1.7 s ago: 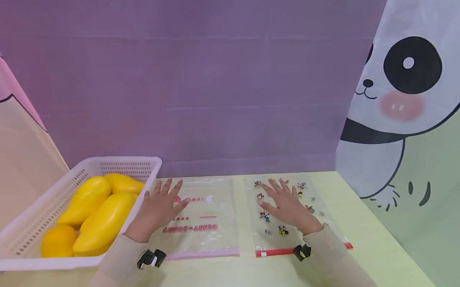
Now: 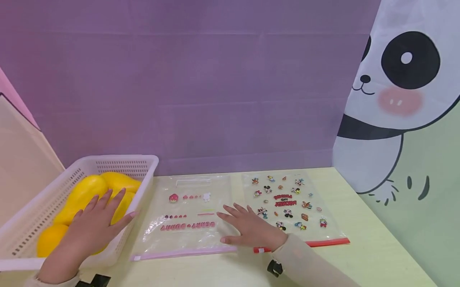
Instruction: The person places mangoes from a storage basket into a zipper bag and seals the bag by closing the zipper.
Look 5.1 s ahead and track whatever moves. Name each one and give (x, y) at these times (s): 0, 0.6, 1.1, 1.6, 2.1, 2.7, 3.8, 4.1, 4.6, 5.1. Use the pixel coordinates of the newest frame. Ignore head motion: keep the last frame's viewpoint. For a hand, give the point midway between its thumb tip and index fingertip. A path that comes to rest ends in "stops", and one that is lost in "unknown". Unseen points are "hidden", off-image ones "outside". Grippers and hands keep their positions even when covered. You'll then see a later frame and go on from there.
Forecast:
large yellow mango: (115, 211) (115, 211) (115, 211) (115, 211) (120, 211) (122, 209) (122, 202) (123, 199) (133, 193) (147, 196)
left hand: (127, 200) (103, 205) (97, 210) (98, 212) (101, 213) (100, 212) (97, 210) (97, 205) (106, 199) (120, 202)
right hand: (214, 224) (204, 236) (202, 242) (206, 244) (208, 243) (214, 245) (213, 242) (213, 239) (212, 231) (213, 220)

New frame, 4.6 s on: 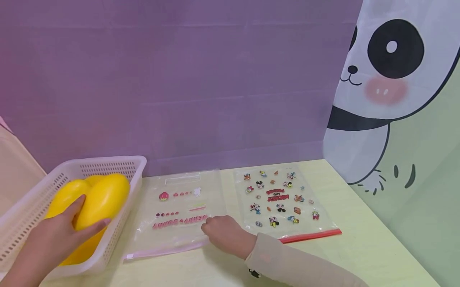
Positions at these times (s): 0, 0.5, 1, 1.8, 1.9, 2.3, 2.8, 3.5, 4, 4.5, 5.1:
large yellow mango: (101, 203) (116, 205) (130, 209) (152, 219) (155, 221) (159, 228) (166, 238) (173, 247) (179, 246) (185, 241) (186, 233)
left hand: (91, 205) (106, 207) (120, 212) (142, 223) (145, 226) (150, 232) (158, 239) (165, 247) (170, 247) (175, 243) (176, 235)
right hand: (205, 230) (205, 220) (205, 217) (206, 217) (206, 217) (206, 217) (206, 217) (205, 217) (203, 217) stops

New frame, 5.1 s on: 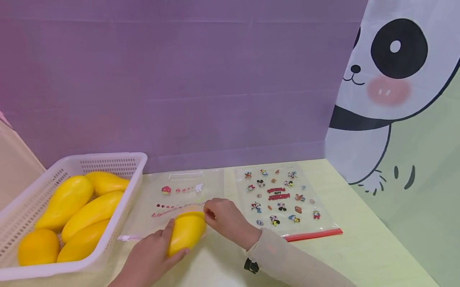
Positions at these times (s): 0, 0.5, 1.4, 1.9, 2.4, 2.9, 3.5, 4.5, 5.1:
large yellow mango: (186, 231) (188, 227) (189, 219) (189, 214) (186, 209) (184, 208) (183, 209) (177, 210) (175, 211)
left hand: (176, 232) (179, 228) (181, 221) (179, 219) (177, 218) (174, 213) (176, 219) (176, 231) (156, 219)

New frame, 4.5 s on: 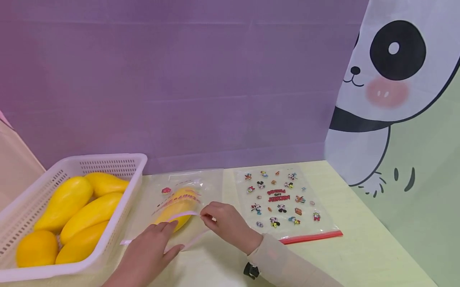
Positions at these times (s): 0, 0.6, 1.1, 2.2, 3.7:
left hand: (175, 233) (156, 220) (130, 213) (98, 215) (93, 229)

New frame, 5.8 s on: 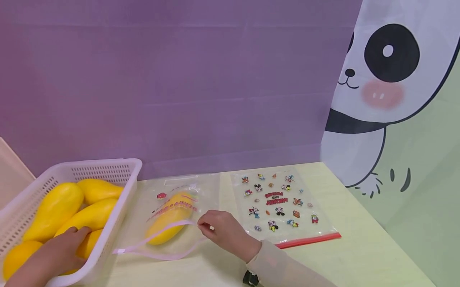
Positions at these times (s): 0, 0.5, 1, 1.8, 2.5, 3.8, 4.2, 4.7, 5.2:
golden yellow mango: hidden hidden (80, 242) (81, 223) (93, 215) (132, 235) (149, 243) (166, 250) (176, 255)

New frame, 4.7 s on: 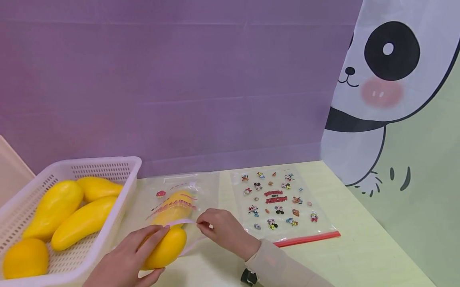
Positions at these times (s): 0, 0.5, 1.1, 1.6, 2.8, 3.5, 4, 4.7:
golden yellow mango: (163, 248) (173, 253) (180, 258) (180, 255) (180, 244) (178, 239) (178, 236) (181, 230)
left hand: (164, 245) (174, 249) (178, 254) (178, 252) (175, 236) (179, 234) (181, 230) (184, 220)

